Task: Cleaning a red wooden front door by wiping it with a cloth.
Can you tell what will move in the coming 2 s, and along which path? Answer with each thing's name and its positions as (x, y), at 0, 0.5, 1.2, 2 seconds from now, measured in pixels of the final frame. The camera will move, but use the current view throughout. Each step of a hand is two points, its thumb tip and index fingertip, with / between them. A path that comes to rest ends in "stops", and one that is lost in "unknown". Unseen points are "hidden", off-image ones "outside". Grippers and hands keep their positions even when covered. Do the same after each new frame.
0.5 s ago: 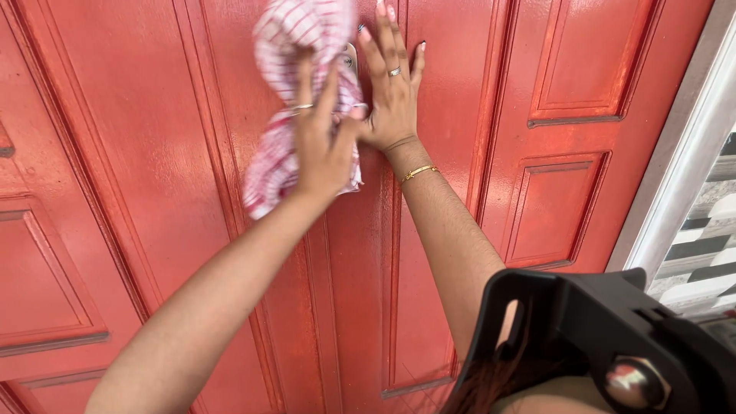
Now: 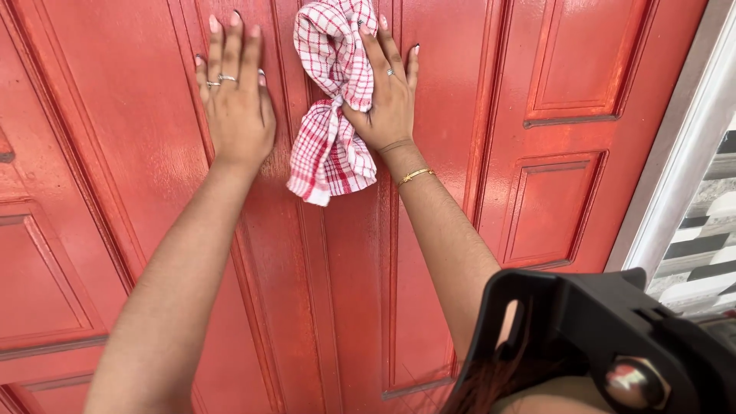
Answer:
red and white checkered cloth: (333, 101) (345, 91) (376, 94) (391, 82)
left hand: (250, 78)/(254, 30) (264, 90)/(258, 38) (269, 93)/(261, 45) (268, 95)/(260, 48)
right hand: (334, 93)/(363, 30) (372, 80)/(382, 41) (383, 108)/(386, 92) (376, 91)/(393, 58)

